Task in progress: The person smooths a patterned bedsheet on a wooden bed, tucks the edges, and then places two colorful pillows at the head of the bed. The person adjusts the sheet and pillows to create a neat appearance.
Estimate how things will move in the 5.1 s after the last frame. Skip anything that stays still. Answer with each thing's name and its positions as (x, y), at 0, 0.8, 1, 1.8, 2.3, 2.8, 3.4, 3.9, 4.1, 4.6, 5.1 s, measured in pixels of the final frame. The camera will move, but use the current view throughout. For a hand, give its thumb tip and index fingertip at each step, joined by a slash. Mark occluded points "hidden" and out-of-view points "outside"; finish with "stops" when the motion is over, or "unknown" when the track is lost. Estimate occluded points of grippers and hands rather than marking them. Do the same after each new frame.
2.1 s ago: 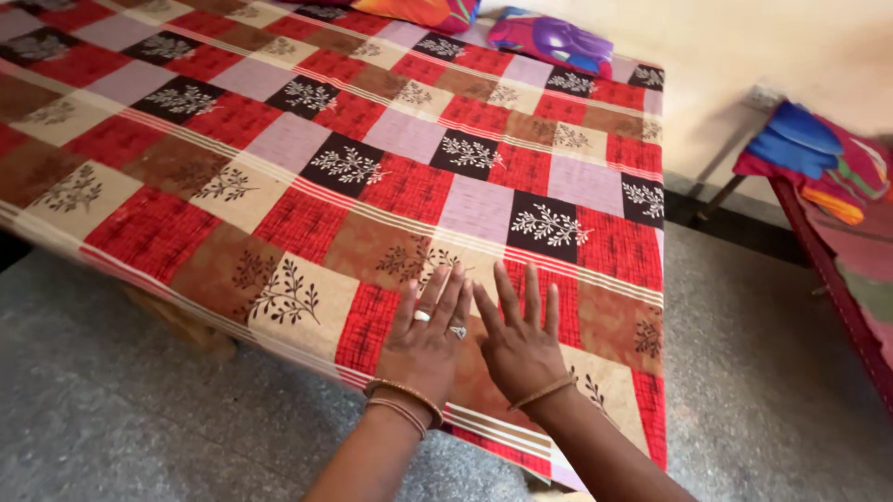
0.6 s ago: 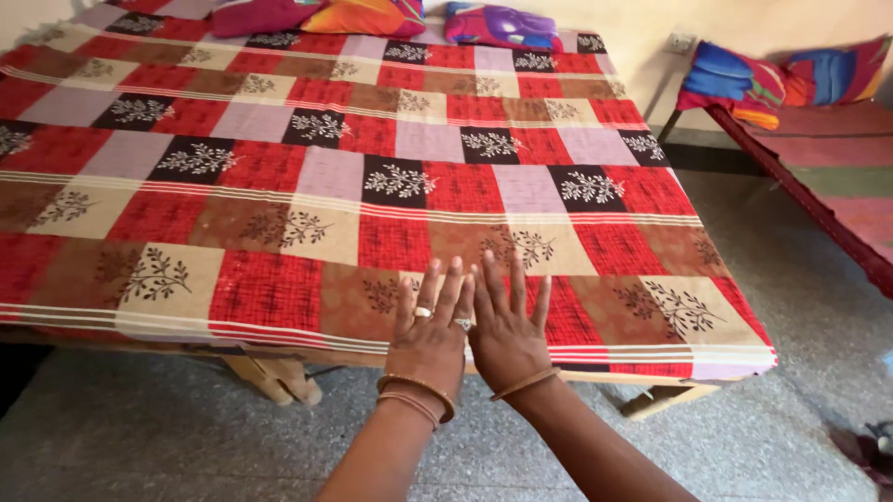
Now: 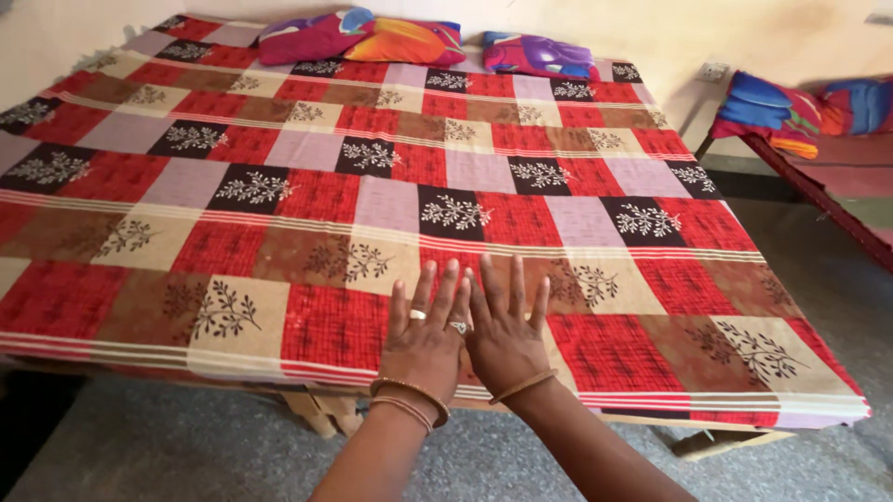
left hand: (456, 331)/(465, 276) (422, 314)/(445, 264) (437, 323)/(450, 262) (400, 333)/(410, 267) (343, 316)/(360, 264) (310, 313)/(310, 240) (280, 306)/(288, 233) (315, 271)/(291, 191) (343, 272)/(331, 203) (364, 283)/(353, 218) (365, 295)/(366, 231)
right hand: (470, 327)/(472, 272) (442, 313)/(454, 257) (432, 323)/(457, 257) (397, 327)/(421, 258) (366, 325)/(368, 260) (337, 303)/(331, 248) (346, 291)/(332, 232) (368, 271)/(385, 207) (389, 274)/(399, 211) (364, 283)/(366, 222) (368, 291)/(375, 232)

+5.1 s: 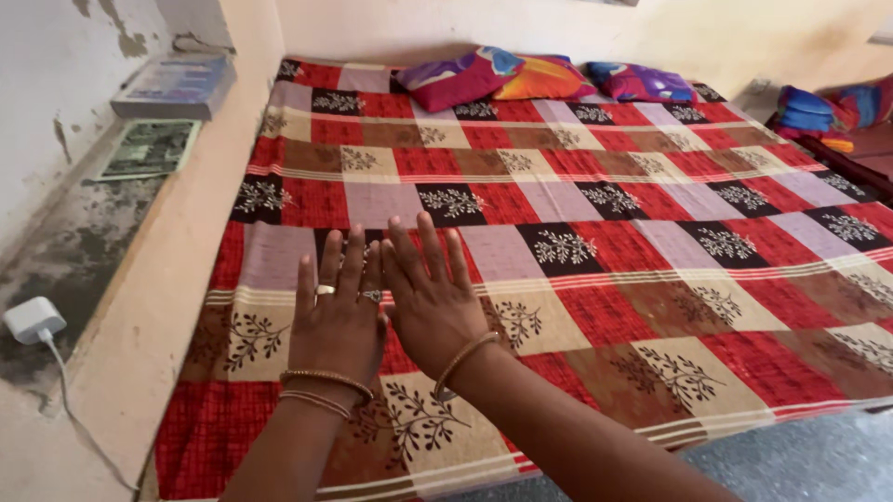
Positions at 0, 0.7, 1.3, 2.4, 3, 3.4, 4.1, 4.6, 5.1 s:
left hand: (380, 310)/(374, 240) (389, 345)/(385, 274) (384, 362)/(378, 286) (396, 323)/(384, 256) (443, 297)/(437, 229) (480, 292)/(498, 230) (550, 302)/(581, 248) (601, 329)/(637, 263) (660, 357)/(709, 293)
right hand: (387, 304)/(387, 239) (395, 344)/(396, 274) (392, 361)/(387, 284) (401, 334)/(398, 256) (456, 294)/(452, 234) (519, 281)/(512, 233) (602, 303)/(593, 254) (669, 321)/(663, 269) (750, 357)/(764, 308)

